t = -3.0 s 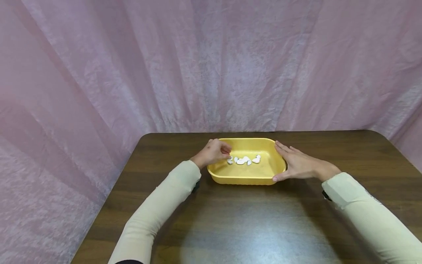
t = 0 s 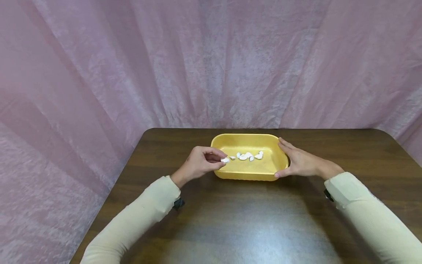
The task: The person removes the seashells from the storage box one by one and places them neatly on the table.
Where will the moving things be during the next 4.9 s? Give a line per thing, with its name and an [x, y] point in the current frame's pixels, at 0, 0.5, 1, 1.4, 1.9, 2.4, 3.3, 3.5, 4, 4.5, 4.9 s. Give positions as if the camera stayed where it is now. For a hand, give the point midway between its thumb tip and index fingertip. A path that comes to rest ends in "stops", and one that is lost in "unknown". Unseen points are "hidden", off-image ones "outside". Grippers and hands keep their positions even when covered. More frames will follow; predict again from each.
small white seashell: [226, 160] [228, 178] [229, 188] [235, 191] [252, 194] [263, 194] [265, 197] stops
left hand: [223, 161] [226, 180] [228, 189] [233, 191] [250, 194] [261, 195] [264, 197] [264, 197] [267, 196] [266, 186] [250, 160]

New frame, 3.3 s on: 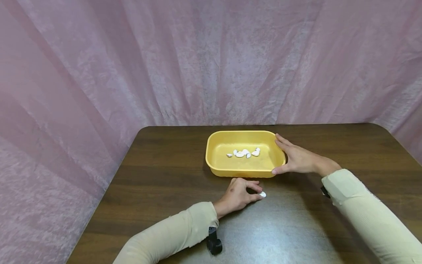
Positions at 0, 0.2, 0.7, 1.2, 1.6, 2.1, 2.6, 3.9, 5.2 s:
left hand: [261, 194] [262, 195] [264, 193] [263, 183] [247, 158] [240, 150] [241, 149] [238, 151] [233, 154]

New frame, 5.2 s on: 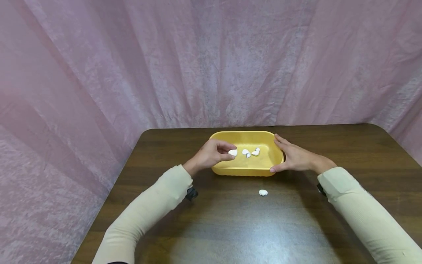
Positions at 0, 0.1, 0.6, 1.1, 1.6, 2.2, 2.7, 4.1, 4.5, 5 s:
white seashell: [233, 153] [233, 154] [234, 166] [239, 180] [243, 187] [248, 190] [249, 191] stops
left hand: [233, 153] [233, 154] [234, 167] [238, 181] [242, 188] [248, 192] [250, 193] [253, 192] [253, 177] [247, 152]

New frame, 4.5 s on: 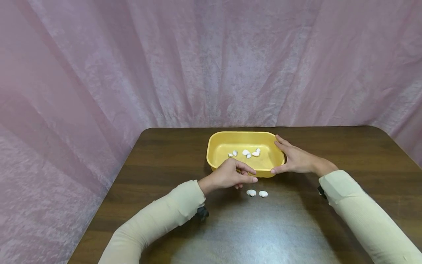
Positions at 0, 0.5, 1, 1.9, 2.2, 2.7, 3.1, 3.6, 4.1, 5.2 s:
white seashell: [245, 153] [245, 153] [245, 153] [247, 154] [245, 155] [244, 155] [244, 156] [246, 155] [246, 157] [241, 183]
left hand: [254, 178] [248, 152] [247, 147] [245, 152] [244, 154] [243, 153] [243, 156] [244, 155] [244, 156] [241, 185]

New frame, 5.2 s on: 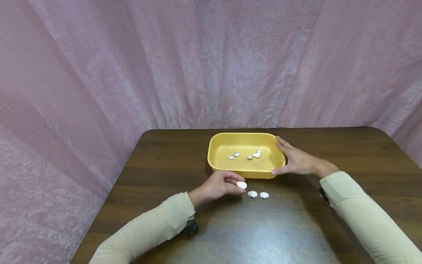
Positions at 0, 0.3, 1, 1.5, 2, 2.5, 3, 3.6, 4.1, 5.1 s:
white seashell: [242, 185] [241, 186] [241, 193] stops
left hand: [242, 187] [241, 187] [240, 193] [240, 192] [240, 193] [243, 190] [247, 178] [247, 162] [249, 155] [257, 148]

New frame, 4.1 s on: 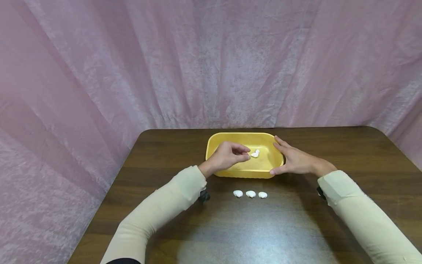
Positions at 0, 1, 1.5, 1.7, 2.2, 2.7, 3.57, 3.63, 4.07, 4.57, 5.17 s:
white seashell: [255, 155] [255, 155] [255, 155] [255, 155] [255, 155] [257, 154] [258, 156] [258, 156] [256, 153] [249, 151] [241, 152]
left hand: [248, 155] [256, 148] [255, 147] [255, 147] [256, 150] [255, 154] [256, 156] [256, 156] [254, 153] [248, 151] [241, 155]

